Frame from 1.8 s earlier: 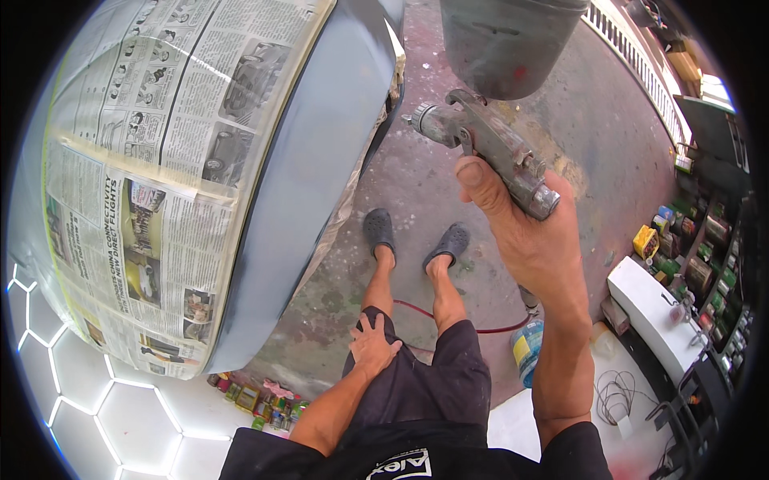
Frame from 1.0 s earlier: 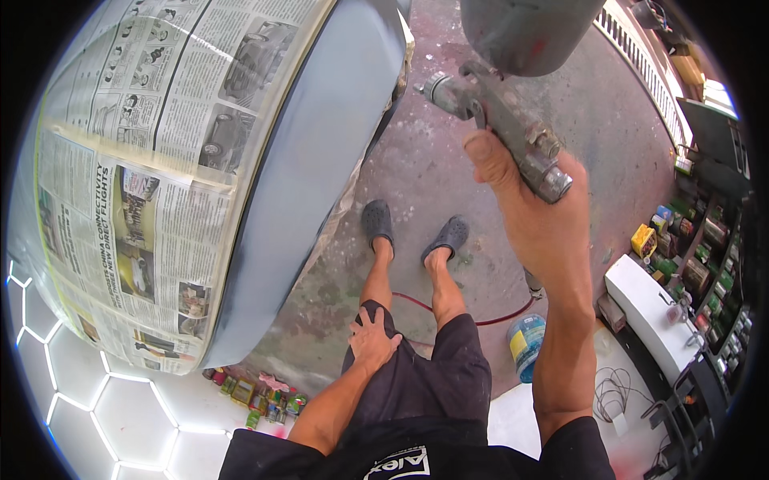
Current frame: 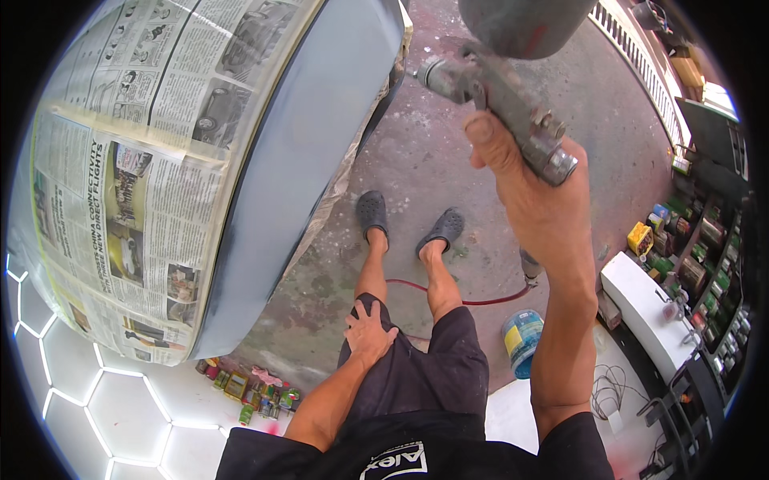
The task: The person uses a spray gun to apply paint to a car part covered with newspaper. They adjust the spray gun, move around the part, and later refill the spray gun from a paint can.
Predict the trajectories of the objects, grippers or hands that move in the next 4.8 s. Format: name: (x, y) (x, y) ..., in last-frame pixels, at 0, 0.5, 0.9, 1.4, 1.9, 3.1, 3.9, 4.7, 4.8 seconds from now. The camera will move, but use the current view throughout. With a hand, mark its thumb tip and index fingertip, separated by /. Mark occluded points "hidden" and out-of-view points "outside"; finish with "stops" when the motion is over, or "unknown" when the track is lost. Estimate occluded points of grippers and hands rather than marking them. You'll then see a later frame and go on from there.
metal spray gun with cup: (499, 90) (465, 158) (479, 148) (421, 226) (407, 231) (434, 149) (416, 209) (507, 134) (505, 147)
paint-speckled spray cup lid: hidden (516, 16) (563, 27) (454, 75) (431, 54) hidden outside outside (609, 3)
red air hose: (483, 302) (471, 295) (466, 292) (383, 279) (365, 291) (428, 321) (427, 309) (457, 306) (456, 307)
right hand: (462, 124)/(463, 112) (442, 194)/(452, 181) (442, 191)/(456, 177) (405, 269)/(418, 246) (392, 273)/(411, 245) (393, 209)/(408, 194) (387, 265)/(406, 234) (465, 182)/(474, 161) (460, 195)/(470, 172)

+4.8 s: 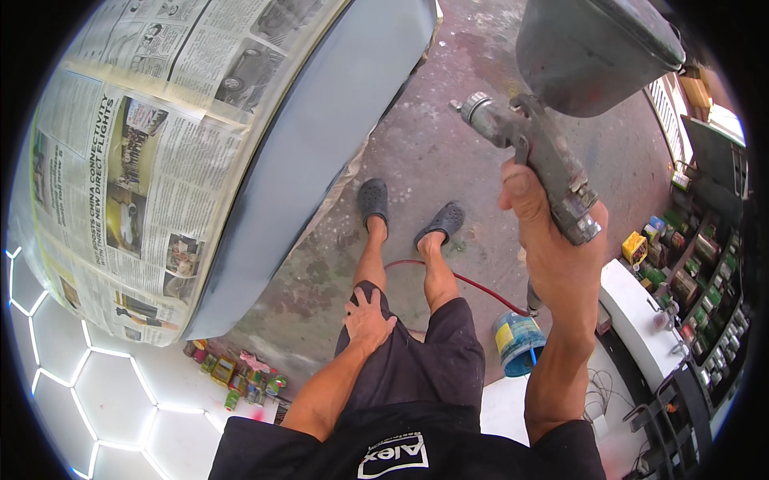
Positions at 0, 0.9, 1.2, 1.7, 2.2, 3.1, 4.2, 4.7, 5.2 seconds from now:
metal spray gun with cup: (537, 138) (502, 184) (548, 102) (519, 175) (560, 230) (643, 198) (544, 101) (441, 146) (461, 45)
paint-speckled spray cup lid: (643, 26) (579, 48) outside (594, 41) (602, 177) (659, 167) outside outside outside
red air hose: (481, 288) (449, 334) (443, 333) (446, 351) (488, 262) (640, 261) (629, 251) (462, 294) (425, 317)
left hand: (391, 321)/(374, 292) (397, 318)/(378, 289) (398, 316)/(378, 288) (392, 310)/(374, 281) (406, 257)/(398, 244) unknown
right hand: (494, 177)/(500, 158) (492, 216)/(489, 214) (531, 123)/(522, 143) (489, 218)/(494, 223) (555, 255)/(551, 245) (645, 203)/(633, 208) (551, 126)/(543, 129) (430, 174)/(452, 183) (435, 81)/(457, 110)

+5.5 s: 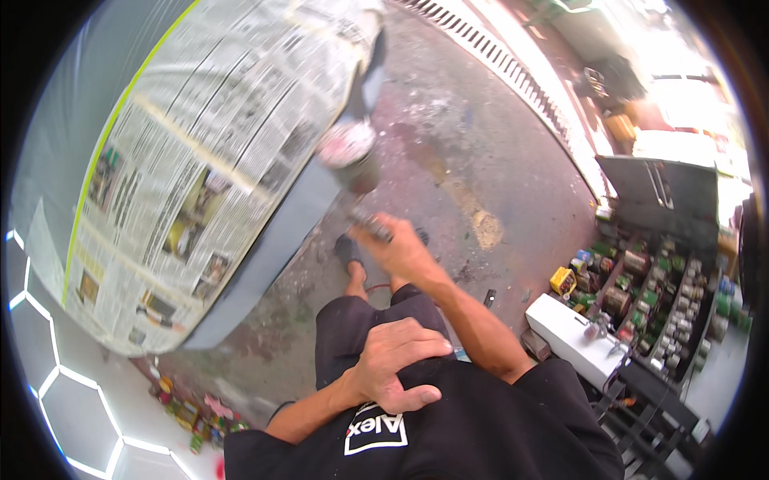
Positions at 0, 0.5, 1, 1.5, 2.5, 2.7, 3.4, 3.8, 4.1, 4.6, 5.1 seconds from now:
metal spray gun with cup: (364, 220) (510, 242) (589, 287) (600, 434) (449, 476) (451, 477) outside outside (398, 473) (395, 467) (446, 473)
paint-speckled spray cup lid: (346, 143) (541, 207) (632, 258) (645, 441) outside outside outside outside (394, 463) (372, 460) outside
red air hose: (377, 287) (450, 399) (495, 462) outside outside outside outside outside outside outside (390, 466)
left hand: (440, 388)/(443, 343) (494, 296)/(490, 255) (580, 313)/(586, 295) (592, 444)/(583, 431) (451, 472)/(451, 476) (456, 471)/(453, 478) outside outside (411, 472)/(400, 469) (397, 466)/(390, 461) (444, 473)/(447, 469)
right hand: (358, 230)/(361, 221) (506, 254)/(509, 241) (519, 355)/(533, 340) (456, 442)/(464, 438) outside outside outside outside outside (457, 424)/(450, 405) (362, 429)/(340, 423)

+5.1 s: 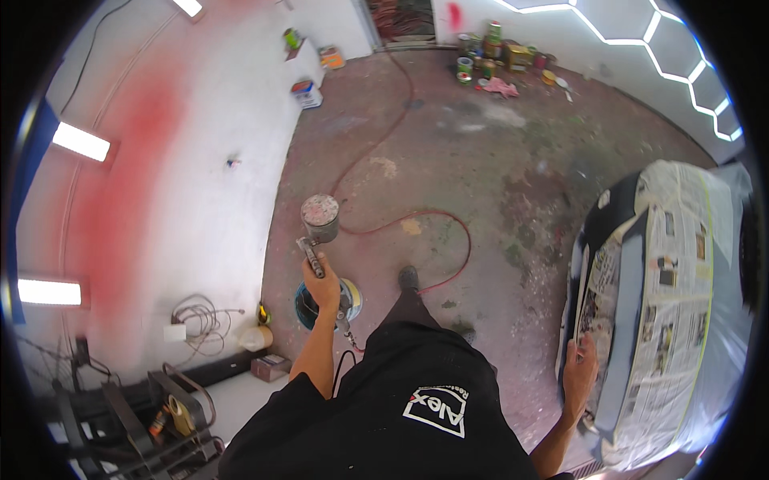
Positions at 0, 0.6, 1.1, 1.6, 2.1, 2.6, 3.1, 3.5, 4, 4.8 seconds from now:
metal spray gun with cup: (311, 252) (292, 227) (284, 211) (291, 149) (317, 115) (356, 76) (383, 65) (387, 70) (386, 63) (390, 79)
paint-speckled spray cup lid: (320, 210) (297, 191) (286, 185) (289, 134) (309, 101) (345, 69) (367, 55) (374, 56) (372, 47) (373, 62)
red air hose: (402, 217) (355, 185) (317, 154) (346, 113) (374, 97) (399, 75) (415, 76) (418, 86) (419, 81) (414, 93)
round silver paint can lid: hidden hidden (481, 82) (481, 82) (481, 82) (481, 82) (481, 82) (481, 84) (478, 72) (463, 60)
left hand: (320, 255)/(313, 255) (298, 227)/(295, 233) (291, 206)/(287, 214) (299, 145)/(293, 155) (327, 113)/(326, 122) (364, 76)/(365, 80) (387, 67)/(390, 69) (389, 72)/(392, 74) (386, 66)/(391, 69) (390, 82)/(395, 86)
right hand: (571, 344)/(586, 334) (446, 208)/(453, 195) (360, 120)/(365, 116) (415, 80)/(420, 81) (456, 76)/(461, 80) (485, 53)/(494, 59) (486, 69)/(488, 67) (484, 88)/(480, 80) (478, 74)/(477, 69) (464, 66)/(466, 60)

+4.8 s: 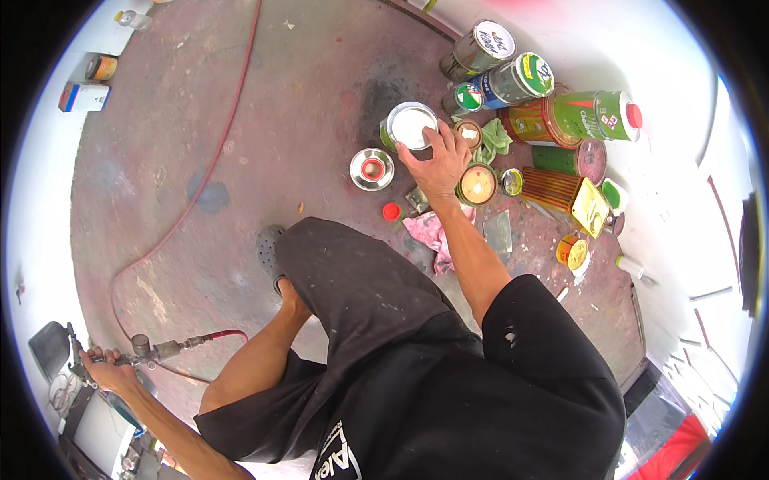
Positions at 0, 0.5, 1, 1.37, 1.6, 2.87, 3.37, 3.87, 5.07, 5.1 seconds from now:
metal spray gun with cup: (77, 360) (76, 341) (73, 350) (81, 341) (84, 339) (88, 325) (85, 315) (88, 322) (104, 319) (104, 314)
paint-speckled spray cup lid: (37, 358) (36, 338) hidden (42, 339) (43, 339) (46, 312) (42, 301) (46, 307) (75, 294) (75, 289)
red air hose: (198, 192) (201, 189) (193, 187) (210, 169) (213, 164) (198, 188) (200, 189) (202, 180) (217, 150) (218, 143)
round silver paint can lid: (413, 127) (412, 125) (397, 127) (405, 124) (410, 122) (431, 24) (431, 24) (431, 24) hidden hidden
short green paint can: (405, 130) (405, 130) (405, 130) (405, 130) (405, 126) (415, 42) stops
small red cap: (390, 211) (390, 211) (390, 211) (390, 211) (390, 211) hidden (374, 170) (369, 170) (439, 11) (440, 6)
green can with silver spouted top: (371, 169) (371, 169) (371, 169) (371, 169) (371, 169) (371, 169) (371, 169) (368, 170) (430, 18) (431, 13)
left hand: (81, 349)/(92, 351) (80, 333)/(90, 337) (75, 343)/(86, 347) (86, 337)/(95, 330) (89, 334)/(98, 337) (90, 322)/(101, 329) (88, 315)/(100, 321) (91, 320)/(102, 325) (107, 314)/(118, 321) (106, 316)/(118, 323)
right hand: (401, 146)/(426, 130) (398, 147)/(421, 129) (408, 73)/(436, 41) (382, 105)/(428, 68) (398, 147)/(432, 90) (392, 220)/(388, 205) (373, 184)/(381, 167) (368, 181)/(372, 162) (419, 31)/(459, 8) (409, 31)/(453, 6)

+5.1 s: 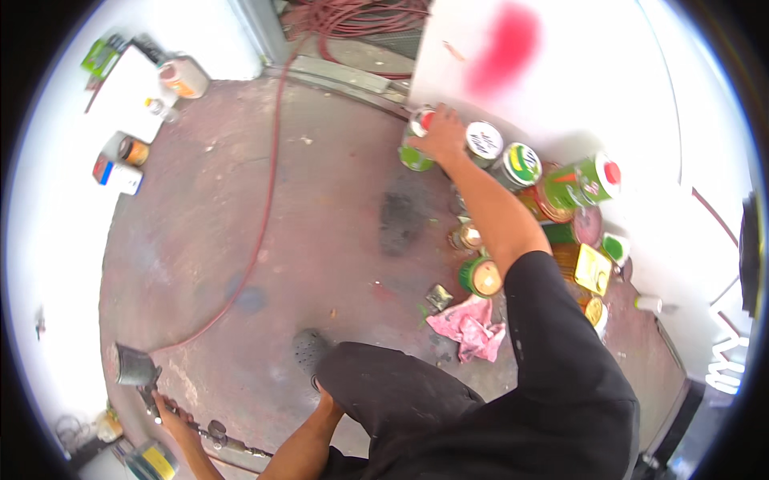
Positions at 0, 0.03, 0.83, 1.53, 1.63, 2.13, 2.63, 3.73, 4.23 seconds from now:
metal spray gun with cup: (149, 391) (149, 387) (153, 372) (228, 365) (233, 358) (242, 350) (265, 340) (278, 333) (274, 328)
paint-speckled spray cup lid: (120, 364) (120, 360) (130, 336) (226, 325) (235, 316) (246, 308) (287, 309) (420, 289) (380, 297)
red air hose: (255, 258) (255, 251) (247, 250) (133, 387) (132, 384) (138, 385) (170, 352) (179, 344) (183, 342)
gold rectangular thinner tin: (584, 266) (584, 266) (584, 266) (599, 294) (613, 297) (453, 216) (358, 226) (371, 222) (368, 221)
left hand: (152, 387)/(163, 395) (152, 389)/(163, 397) (165, 369)/(175, 375) (239, 369)/(246, 376) (243, 361)/(247, 366) (252, 355)/(249, 349) (277, 349)/(271, 341) (288, 345)/(278, 331) (284, 338)/(276, 327)
right hand: (415, 142)/(444, 112) (407, 144)/(438, 111) (584, 276)/(596, 243) (605, 298)/(627, 295) (621, 306)/(648, 302) (490, 249)/(525, 210) (358, 274)/(381, 233) (415, 282)/(425, 265) (361, 265)/(395, 218)

